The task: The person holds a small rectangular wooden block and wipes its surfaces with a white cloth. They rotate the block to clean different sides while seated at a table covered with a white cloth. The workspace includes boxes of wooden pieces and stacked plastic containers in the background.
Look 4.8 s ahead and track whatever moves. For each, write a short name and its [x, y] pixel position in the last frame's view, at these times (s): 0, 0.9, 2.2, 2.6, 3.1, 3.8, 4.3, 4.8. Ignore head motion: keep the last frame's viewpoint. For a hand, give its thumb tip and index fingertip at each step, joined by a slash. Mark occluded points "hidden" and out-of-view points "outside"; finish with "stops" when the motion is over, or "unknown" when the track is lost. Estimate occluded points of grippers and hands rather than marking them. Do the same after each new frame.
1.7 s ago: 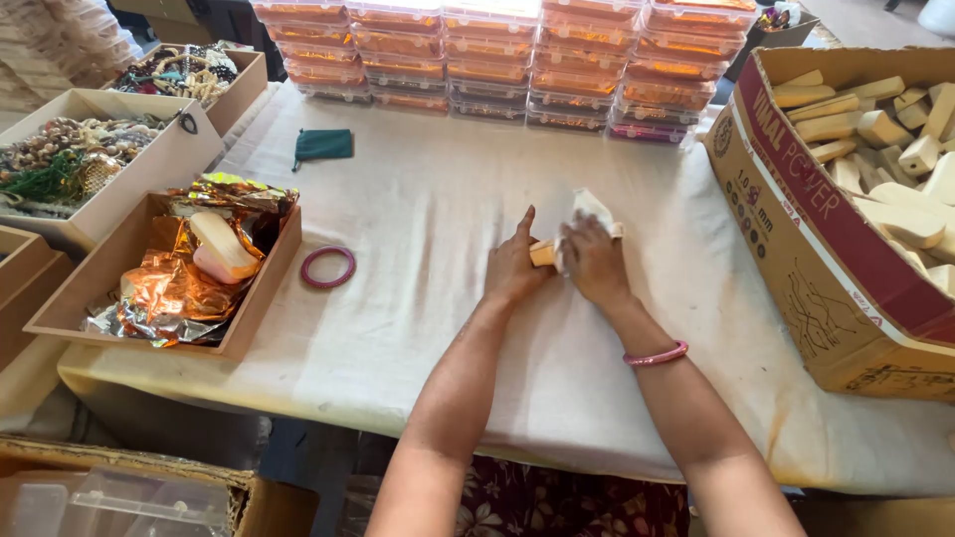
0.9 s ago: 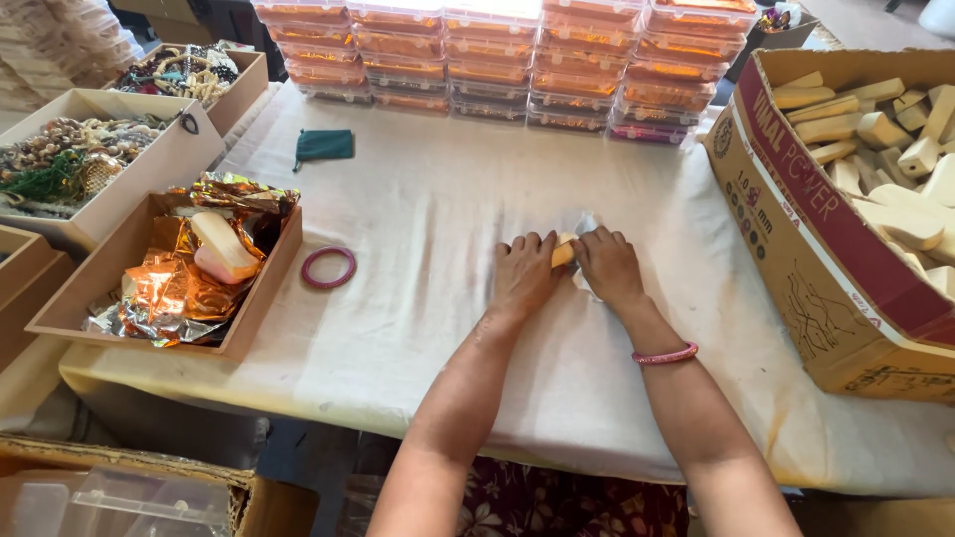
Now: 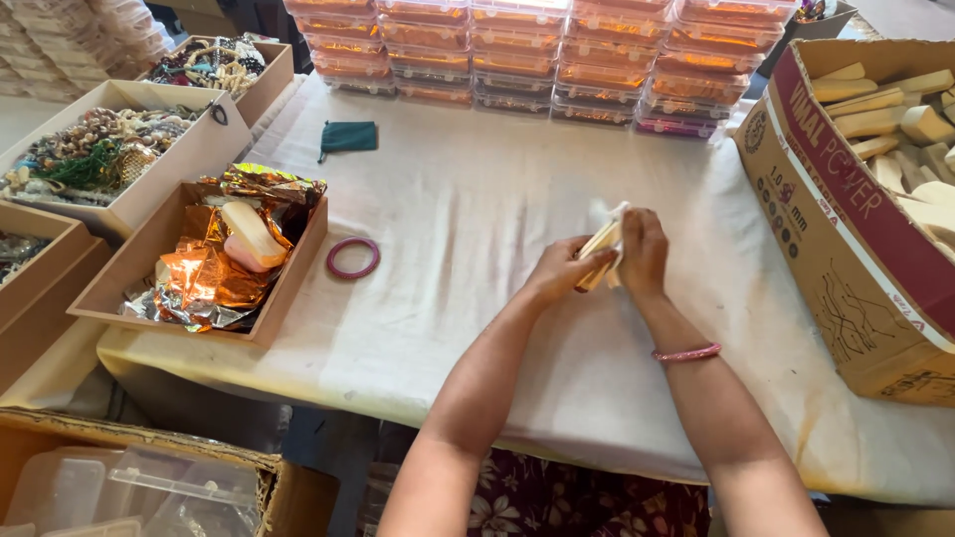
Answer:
white wiping cloth: [613, 236] [586, 255] [573, 262] [605, 226] [606, 238] [591, 239] [604, 242] [579, 230]
small rectangular wooden block: [597, 243] [584, 272] [510, 219] [567, 240] [579, 243] [574, 249] [574, 244] [573, 269]
small rectangular wooden block: [598, 267] [577, 287] hidden [590, 264] stops
left hand: [613, 252]/[609, 250] [592, 254]/[596, 263] [488, 199]/[505, 192] [555, 216]/[580, 226] [577, 225]/[592, 222] [570, 225]/[584, 219] [563, 222]/[571, 207] [587, 240]/[593, 231]
right hand: [630, 211]/[625, 212] [588, 246]/[593, 233] [564, 285]/[566, 239] [603, 233]/[605, 204] [605, 225]/[618, 191] [592, 236]/[592, 211] [611, 221]/[614, 203] [591, 234]/[600, 202]

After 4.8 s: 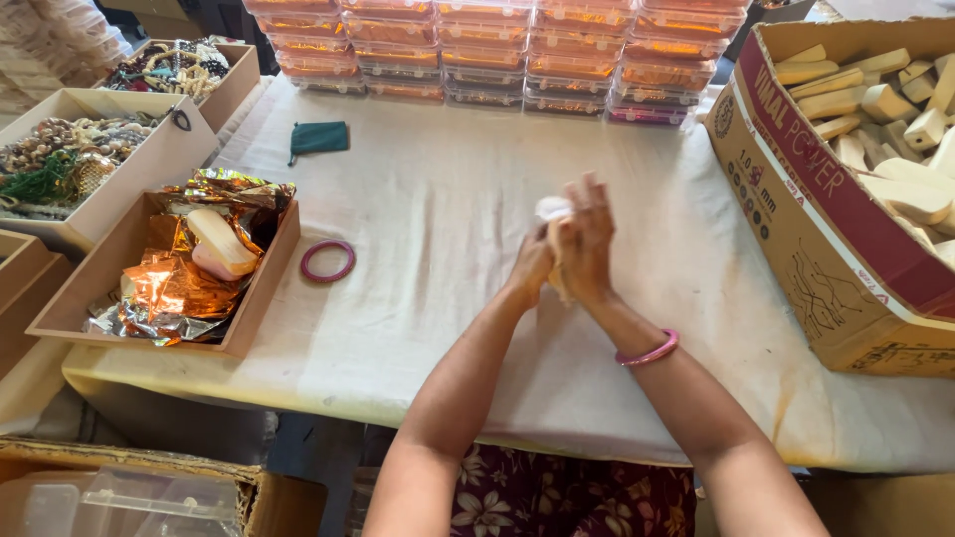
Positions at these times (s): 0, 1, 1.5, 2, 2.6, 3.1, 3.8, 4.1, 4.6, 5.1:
white wiping cloth: [555, 216] [575, 229] [577, 201] [519, 217] [571, 202] [563, 200] [561, 211] [580, 202] [547, 215] [580, 241]
small rectangular wooden block: [552, 257] [516, 217] [555, 279] stops
small rectangular wooden block: [566, 250] [566, 250] [560, 227] [512, 239] [548, 247] [548, 254] [533, 246] [569, 255] [543, 249] [531, 224]
left hand: [564, 226]/[570, 217] [518, 213]/[510, 202] [556, 245]/[544, 217] [499, 190]/[503, 188] [547, 215]/[554, 219] [550, 218]/[558, 210] [532, 210]/[532, 194] [569, 227]/[582, 217] [555, 224]/[570, 219] [524, 210]/[521, 200]
right hand: [566, 220]/[574, 187] [581, 200]/[583, 204] [586, 213]/[581, 189] [523, 243]/[519, 212] [573, 212]/[577, 178] [566, 219]/[562, 196] [573, 216]/[584, 188] [585, 215]/[583, 196] [551, 252]/[548, 212] [575, 224]/[582, 219]

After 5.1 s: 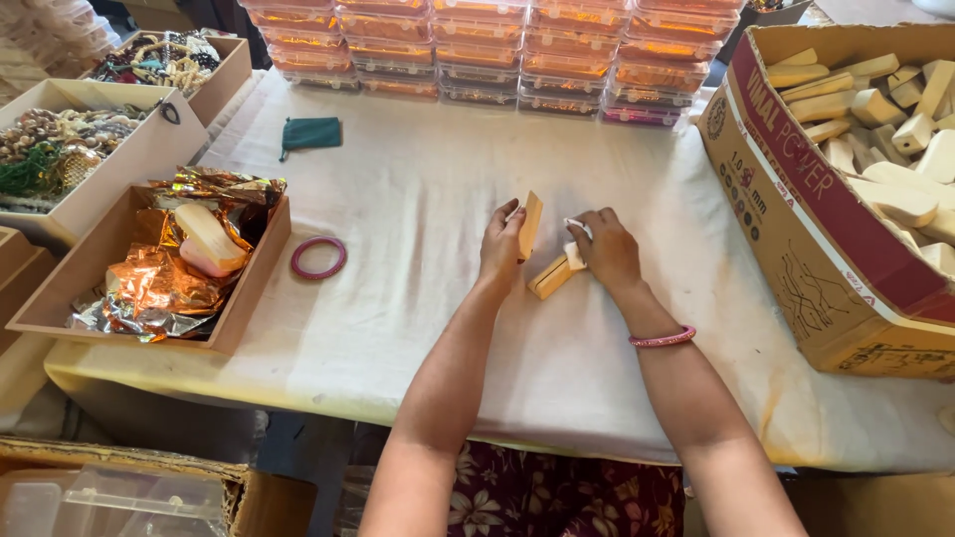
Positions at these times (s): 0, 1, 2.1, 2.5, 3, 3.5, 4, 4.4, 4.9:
white wiping cloth: [576, 243] [558, 191] [604, 191] [568, 198] [543, 202] [550, 248] [569, 220] [564, 196] [541, 192]
small rectangular wooden block: [552, 276] [552, 276] [552, 276] [533, 215] [531, 246] [552, 216] [560, 218] [548, 234] [532, 248]
small rectangular wooden block: [528, 225] [544, 254] [558, 247] [523, 250] [482, 254] [482, 254] [533, 231] [537, 234] [519, 233]
left hand: [520, 210]/[518, 200] [539, 215]/[558, 216] [567, 249]/[558, 232] [543, 225]/[515, 192] [529, 215]/[540, 206] [540, 213]/[542, 199] [540, 221]/[519, 195] [545, 222]/[539, 200] [507, 204]/[531, 196]
right hand: [571, 226]/[579, 221] [549, 232]/[548, 199] [586, 213]/[602, 189] [574, 221]/[574, 197] [551, 238]/[542, 214] [561, 220]/[554, 210] [557, 224]/[573, 196] [562, 232]/[562, 201] [539, 246]/[524, 218]

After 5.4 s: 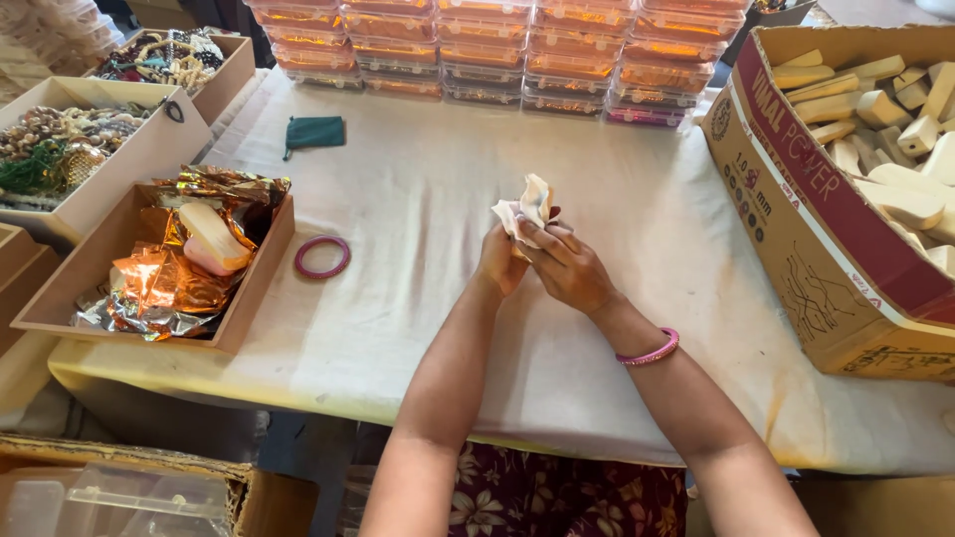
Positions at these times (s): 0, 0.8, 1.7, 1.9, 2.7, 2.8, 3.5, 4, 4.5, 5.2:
white wiping cloth: [527, 209] [561, 178] [546, 214] [550, 214] [558, 208] [560, 206] [553, 230] [563, 232] [567, 235] [572, 208]
left hand: [513, 207]/[542, 199] [530, 210]/[541, 197] [544, 253]/[502, 181] [551, 260]/[505, 185] [549, 257]/[503, 183] [549, 259]/[506, 182] [537, 253]/[506, 181] [530, 252]/[508, 181] [532, 248]/[508, 182] [547, 258]/[534, 182]
right hand: [534, 254]/[517, 237] [549, 234]/[547, 201] [563, 243]/[548, 231] [573, 239]/[559, 228] [568, 243]/[557, 225] [574, 238]/[562, 223] [542, 249]/[526, 237] [538, 251]/[525, 241] [542, 252]/[529, 242] [576, 232]/[566, 216]

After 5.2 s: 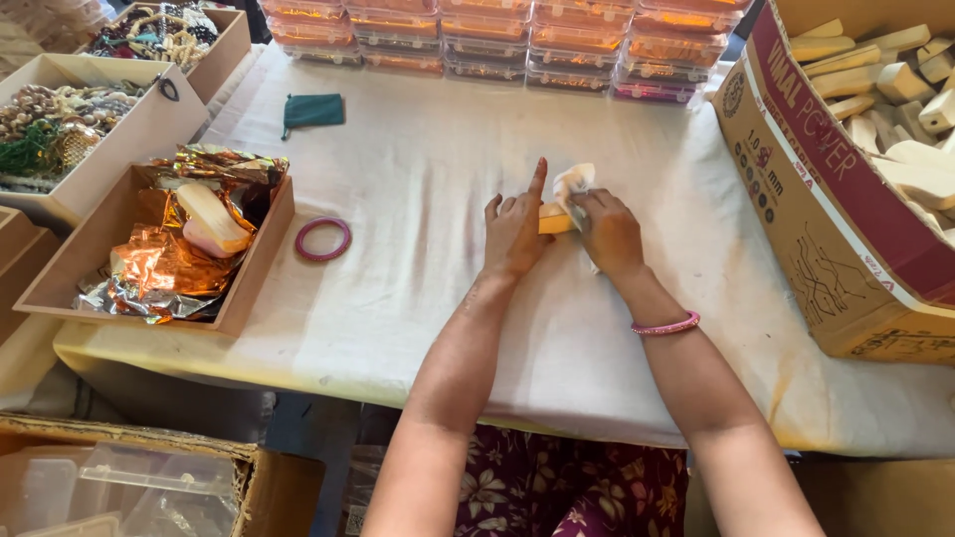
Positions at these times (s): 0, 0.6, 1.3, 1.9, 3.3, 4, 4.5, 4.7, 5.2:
white wiping cloth: [576, 189] [557, 191] [579, 202] [586, 218] [537, 242] [568, 188] [553, 208] [565, 211] [597, 181]
small rectangular wooden block: [554, 221] [548, 225] [565, 219] [569, 201] [508, 187] [548, 226] [551, 201] [554, 209] [565, 223]
small rectangular wooden block: [551, 213] [545, 222] [562, 215] [566, 196] [496, 185] [542, 223] [545, 200] [548, 207] [558, 220]
left hand: [550, 242]/[537, 163] [548, 240]/[526, 163] [566, 233]/[559, 195] [565, 221]/[565, 185] [490, 181]/[503, 176] [536, 193]/[558, 191] [529, 194]/[552, 192] [538, 199]/[561, 189] [551, 198]/[570, 195]
right hand: [581, 215]/[570, 198] [576, 229]/[563, 206] [582, 206]/[578, 193] [596, 194]/[591, 189] [549, 243]/[540, 229] [553, 217]/[563, 185] [547, 226]/[549, 207] [569, 216]/[566, 194] [589, 208]/[584, 181]

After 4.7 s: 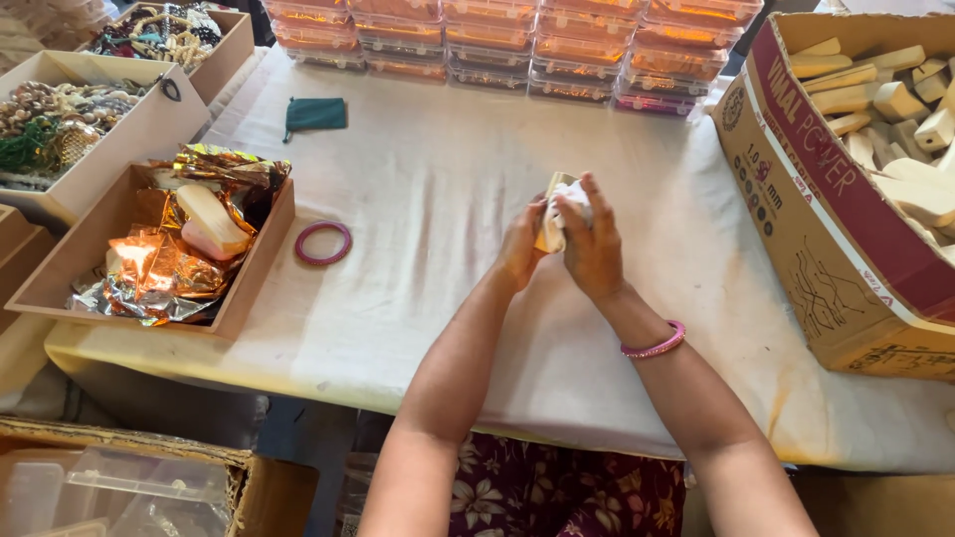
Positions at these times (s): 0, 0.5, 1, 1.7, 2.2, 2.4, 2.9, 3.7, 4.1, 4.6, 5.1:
white wiping cloth: [566, 210] [597, 182] [548, 210] [580, 191] [562, 195] [556, 204] [574, 201] [528, 231] [556, 209] [561, 203] [586, 193]
small rectangular wooden block: [554, 209] [565, 223] [538, 202] [553, 226] [539, 217] [538, 212] [548, 218] [527, 195] [542, 209] [540, 216] [556, 218]
small rectangular wooden block: [548, 207] [557, 220] [532, 201] [547, 223] [533, 215] [534, 211] [541, 214] [514, 195] [533, 207] [534, 214] [548, 215]
left hand: [538, 199]/[561, 189] [551, 198]/[569, 195] [520, 188]/[547, 188] [544, 202]/[558, 195] [525, 194]/[543, 189] [526, 195]/[544, 188] [538, 198]/[554, 194] [500, 189]/[531, 187] [525, 195]/[549, 194] [529, 198]/[549, 194] [546, 198]/[560, 197]
right hand: [569, 216]/[567, 194] [588, 208]/[584, 182] [541, 238]/[532, 218] [573, 210]/[572, 188] [553, 228]/[547, 204] [560, 222]/[554, 197] [568, 211]/[567, 188] [529, 247]/[520, 228] [559, 225]/[557, 201] [557, 220]/[560, 193] [575, 205]/[582, 182]

